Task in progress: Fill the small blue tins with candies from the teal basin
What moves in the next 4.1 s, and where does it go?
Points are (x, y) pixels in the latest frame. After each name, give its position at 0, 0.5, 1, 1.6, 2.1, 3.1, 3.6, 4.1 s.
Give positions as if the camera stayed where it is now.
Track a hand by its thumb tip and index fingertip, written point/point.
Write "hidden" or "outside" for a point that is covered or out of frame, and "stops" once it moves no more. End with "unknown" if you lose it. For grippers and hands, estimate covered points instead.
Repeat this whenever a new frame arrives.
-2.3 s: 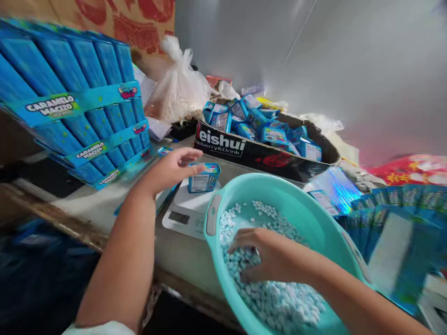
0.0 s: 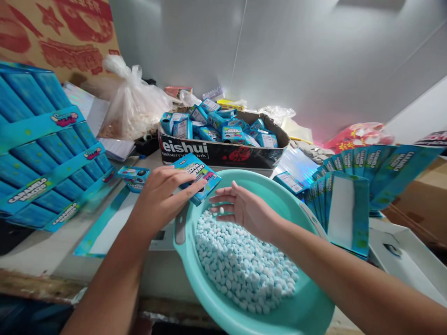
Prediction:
small blue candy tin: (198, 178) (171, 181) (168, 191) (168, 191) (173, 171) (174, 183) (170, 193) (170, 193)
left hand: (189, 193)/(208, 183) (175, 191)/(171, 173) (141, 161)/(133, 150) (142, 159)/(135, 157) (175, 181)/(171, 164) (172, 191)/(170, 173) (123, 155)/(130, 151) (119, 157)/(127, 155)
right hand: (230, 181)/(218, 193) (221, 241)/(218, 237) (226, 252)/(224, 249) (233, 240)/(228, 244) (234, 242)/(228, 244) (230, 244)/(225, 243) (230, 251)/(225, 246) (239, 244)/(231, 246)

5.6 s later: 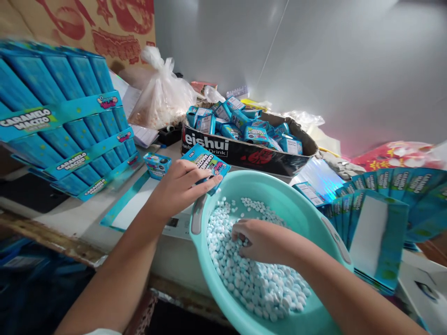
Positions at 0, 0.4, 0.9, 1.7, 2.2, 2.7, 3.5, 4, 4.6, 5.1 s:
small blue candy tin: (207, 166) (193, 180) (190, 185) stops
left hand: (205, 184)/(220, 178) (192, 184)/(192, 169) (168, 144)/(175, 146) (157, 140)/(167, 146) (160, 145)/(167, 152) (149, 145)/(160, 152) (144, 149)/(152, 152) (148, 152)/(149, 148) (153, 150)/(156, 150) (156, 148)/(152, 144)
right hand: (244, 252)/(235, 243) (244, 253)/(234, 243) (240, 270)/(232, 243) (248, 255)/(238, 250) (245, 251)/(241, 252) (214, 209)/(215, 217) (191, 170)/(184, 178) (191, 175)/(183, 181) (190, 173)/(180, 178) (192, 161)/(182, 167)

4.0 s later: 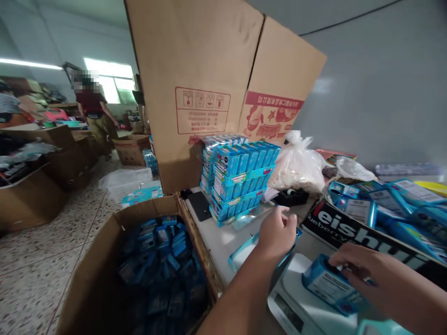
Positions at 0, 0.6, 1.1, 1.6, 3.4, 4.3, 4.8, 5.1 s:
small blue candy tin: (332, 285) (332, 285) (332, 285) (332, 285) (332, 285) (339, 276) (397, 292) (380, 277)
left hand: (295, 215)/(291, 210) (298, 215)/(297, 214) (301, 214)/(293, 206) (302, 218)/(294, 208) (299, 220)/(299, 215) (344, 296)/(340, 268) (379, 297)/(414, 300) (379, 290)/(375, 263)
right hand: (344, 269)/(329, 269) (356, 271)/(333, 265) (381, 266)/(356, 262) (372, 271)/(350, 269) outside unknown

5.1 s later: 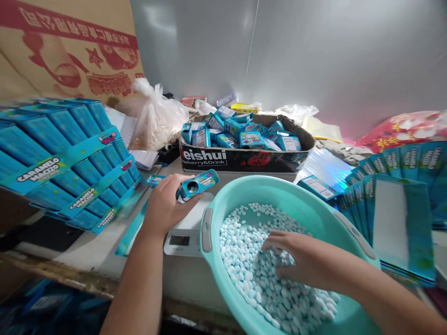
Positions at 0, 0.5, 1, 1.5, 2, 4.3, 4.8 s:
small blue candy tin: (198, 186) (191, 199) (191, 199) (191, 199) (159, 202) (158, 187) (158, 187)
small blue candy tin: hidden hidden hidden hidden hidden (327, 239) (273, 212)
left hand: (200, 194)/(195, 179) (181, 180)/(178, 172) (164, 174)/(165, 170) (180, 192)/(186, 178) (166, 198)/(149, 203) (304, 237)/(332, 183) (276, 217)/(266, 188)
right hand: (281, 270)/(261, 252) (282, 271)/(262, 255) (287, 266)/(282, 267) (282, 259)/(281, 261) (284, 245)/(283, 245) (327, 206)/(299, 203) (273, 180)/(261, 188)

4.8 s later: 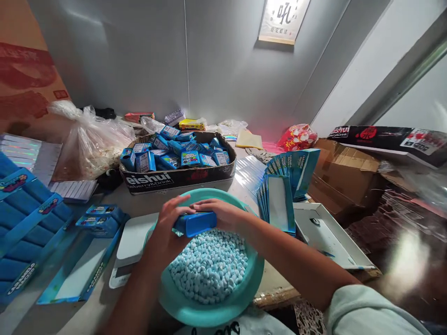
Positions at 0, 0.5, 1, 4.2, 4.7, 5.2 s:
small blue candy tin: (196, 223) (182, 222) (174, 211) hidden (177, 216) (189, 220)
left hand: (197, 227)/(190, 207) (179, 210)/(167, 199) (167, 205)/(165, 202) unknown
right hand: (195, 200)/(191, 205) (201, 265)/(201, 217) (199, 225)/(195, 212) unknown

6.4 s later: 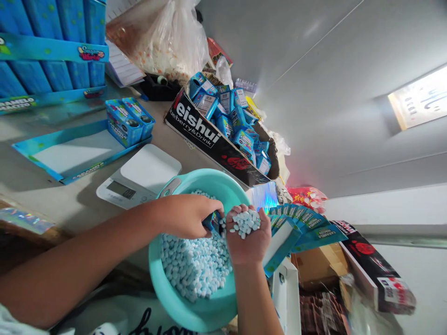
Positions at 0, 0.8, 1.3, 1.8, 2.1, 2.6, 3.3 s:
small blue candy tin: (213, 223) (215, 221) (218, 218) (220, 216) (222, 216) (222, 204) (222, 202)
left hand: (210, 235)/(221, 221) (214, 233)/(227, 225) (217, 232)/(232, 210) unknown
right hand: (261, 207)/(255, 212) (264, 208)/(254, 214) (266, 208)/(253, 212) (267, 211)/(253, 216) (271, 214)/(252, 211) (235, 209)/(240, 202) (235, 212)/(238, 198)

